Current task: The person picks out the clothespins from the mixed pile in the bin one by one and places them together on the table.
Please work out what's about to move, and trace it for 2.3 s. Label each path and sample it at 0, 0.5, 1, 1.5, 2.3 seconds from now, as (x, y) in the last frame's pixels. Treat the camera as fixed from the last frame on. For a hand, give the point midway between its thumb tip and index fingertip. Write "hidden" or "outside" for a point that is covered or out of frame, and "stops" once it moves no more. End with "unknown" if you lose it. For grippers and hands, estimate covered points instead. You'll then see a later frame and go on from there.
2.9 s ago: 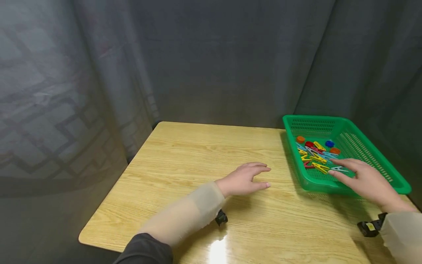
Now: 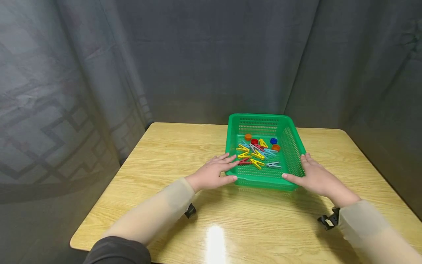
right hand: (298, 166) (299, 168) (303, 169) (302, 175) unknown

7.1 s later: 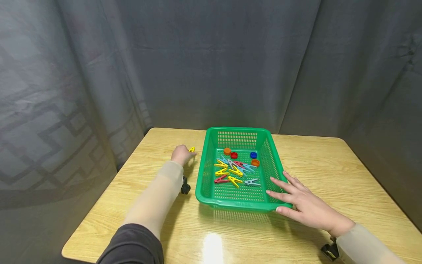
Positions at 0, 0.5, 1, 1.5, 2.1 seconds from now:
left hand: (194, 155) (196, 159) (197, 158) (195, 145) unknown

